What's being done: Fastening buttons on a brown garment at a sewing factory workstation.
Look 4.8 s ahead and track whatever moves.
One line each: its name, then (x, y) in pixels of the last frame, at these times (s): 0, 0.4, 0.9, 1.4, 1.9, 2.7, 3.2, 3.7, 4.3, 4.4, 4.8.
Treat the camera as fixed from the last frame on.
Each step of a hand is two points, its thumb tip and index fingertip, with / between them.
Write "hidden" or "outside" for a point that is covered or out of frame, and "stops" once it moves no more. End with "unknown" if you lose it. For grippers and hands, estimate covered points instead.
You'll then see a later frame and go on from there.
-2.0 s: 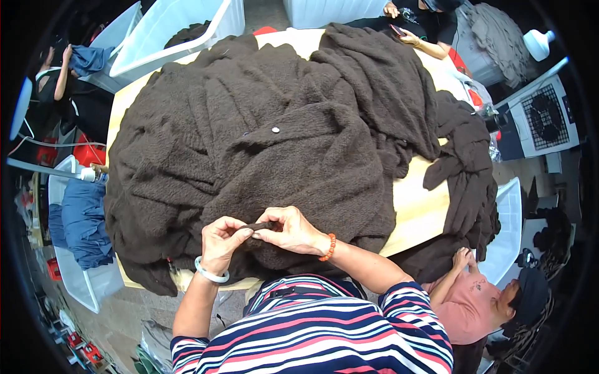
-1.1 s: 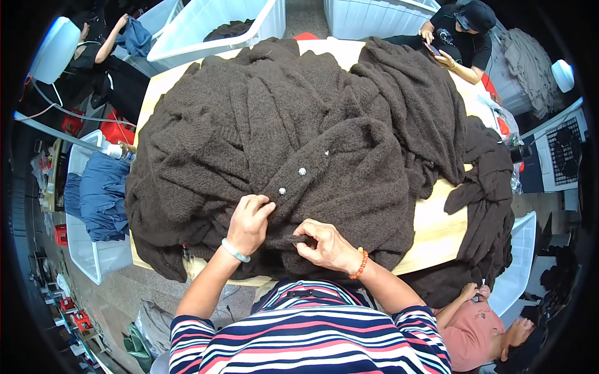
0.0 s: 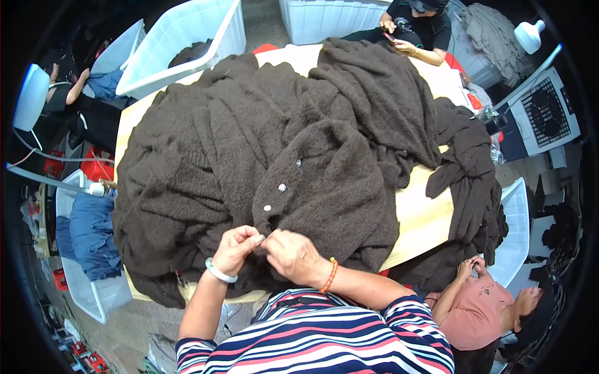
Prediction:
left hand: (260, 237)/(259, 238) (257, 239)/(258, 238) (257, 244)/(259, 237) (257, 246)/(258, 243) (260, 241)/(261, 239) (263, 243)/(263, 241) (263, 239)/(263, 237) (264, 240)/(264, 237) (263, 238)/(262, 236) (262, 239)/(262, 236) (232, 233)/(230, 228)
right hand: (269, 255)/(267, 247) (268, 250)/(266, 237) (270, 247)/(268, 234) (272, 251)/(269, 240) (281, 243)/(274, 235) (284, 242)/(275, 236) (275, 247)/(273, 237) (278, 248)/(277, 240) (270, 241)/(273, 242) (268, 241)/(272, 242) (287, 232)/(286, 225)

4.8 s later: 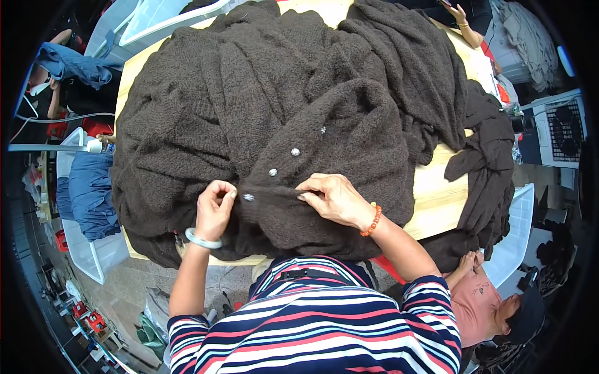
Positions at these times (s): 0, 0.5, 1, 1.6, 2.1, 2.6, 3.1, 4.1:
brown knit cardigan with buttons: (328, 166) (331, 167) (331, 167) (330, 174) (337, 169) (339, 171) (332, 170) (334, 172)
left hand: (237, 194)/(236, 188) (288, 212)/(281, 210) (281, 215)/(275, 211) (282, 221)/(278, 215) (282, 187)/(282, 183) (281, 190)/(280, 192) (287, 200)/(288, 191) (279, 200)/(281, 196)
right hand: (299, 198)/(299, 189) (293, 192)/(294, 201) (290, 188)/(295, 199) (287, 223)/(289, 215) (290, 214)/(290, 207) (289, 204)/(290, 194) (295, 201)/(293, 186) (299, 201)/(292, 195)

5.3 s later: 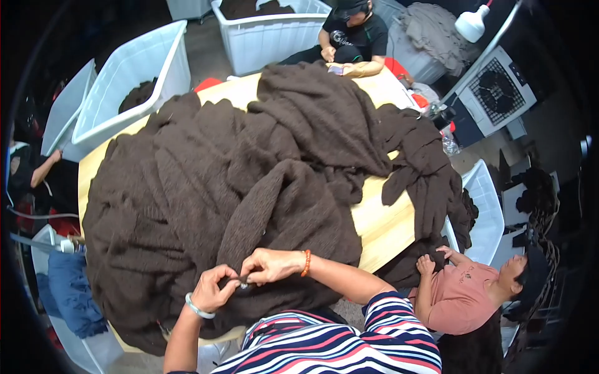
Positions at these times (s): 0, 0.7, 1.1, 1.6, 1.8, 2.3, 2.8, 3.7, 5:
left hand: (238, 279)/(234, 276) (241, 283)/(230, 274) (240, 280)/(227, 277) (234, 281)/(228, 278) (232, 282)/(229, 277) (211, 268)/(204, 266) (250, 272)/(244, 271) (243, 274)/(241, 270) (243, 251)/(242, 249)
right hand: (249, 280)/(248, 283) (236, 275)/(242, 278) (236, 272)/(243, 277) (236, 270)/(240, 274) (237, 278)/(241, 280) (255, 265)/(253, 258) (252, 259)/(252, 262) (248, 268)/(249, 262) (252, 267)/(250, 259)

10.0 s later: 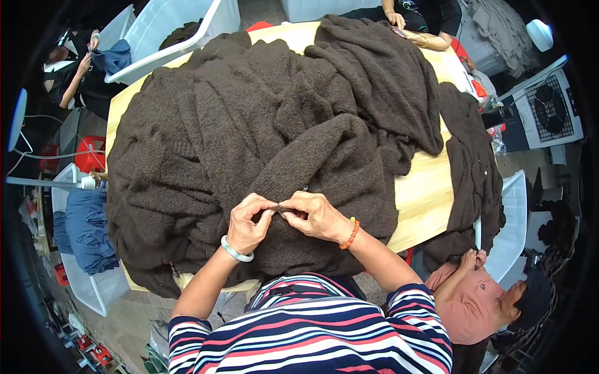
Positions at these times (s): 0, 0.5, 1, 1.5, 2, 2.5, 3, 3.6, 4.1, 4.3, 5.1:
brown knit cardigan with buttons: (316, 187) (317, 190) (316, 191) (321, 197) (324, 192) (321, 193) (317, 191) (320, 198) (319, 191) (322, 194) (334, 198)
left hand: (269, 211)/(273, 206) (271, 214)/(274, 208) (269, 214)/(272, 210) (267, 212)/(269, 210) (269, 210)/(270, 209) (270, 214)/(273, 211) (272, 211)/(273, 210) (270, 211)/(265, 209) (275, 218)/(273, 214) (271, 221)/(267, 217) (273, 217)/(267, 215)
right hand: (286, 216)/(282, 206) (292, 211)/(283, 206) (293, 216)/(286, 211) (283, 222)/(284, 216) (285, 214)/(285, 207) (289, 222)/(285, 217) stops

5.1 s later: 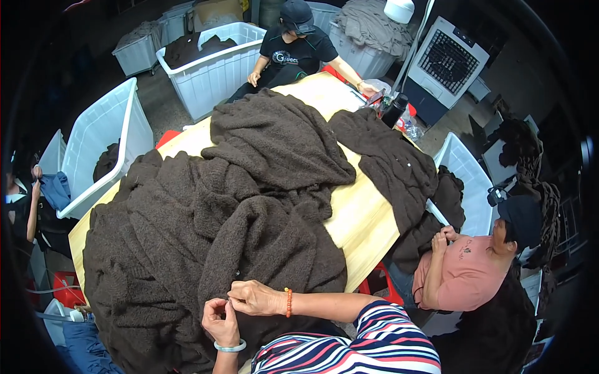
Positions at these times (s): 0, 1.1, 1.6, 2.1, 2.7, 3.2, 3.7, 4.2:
brown knit cardigan with buttons: (270, 266) (251, 277) (265, 265) stops
left hand: (229, 302)/(224, 302) (238, 295)/(233, 295) (228, 300)/(224, 301) (229, 301)/(224, 302) (221, 302)/(219, 298) (226, 295)/(219, 293) (223, 296)/(219, 296) (249, 294)/(244, 283)
right hand: (232, 301)/(238, 299) (241, 292)/(237, 288) (232, 296)/(229, 292) (231, 296)/(231, 292) (228, 296)/(228, 291) (247, 288)/(243, 285) (247, 286)/(242, 281) (249, 292)/(244, 288)

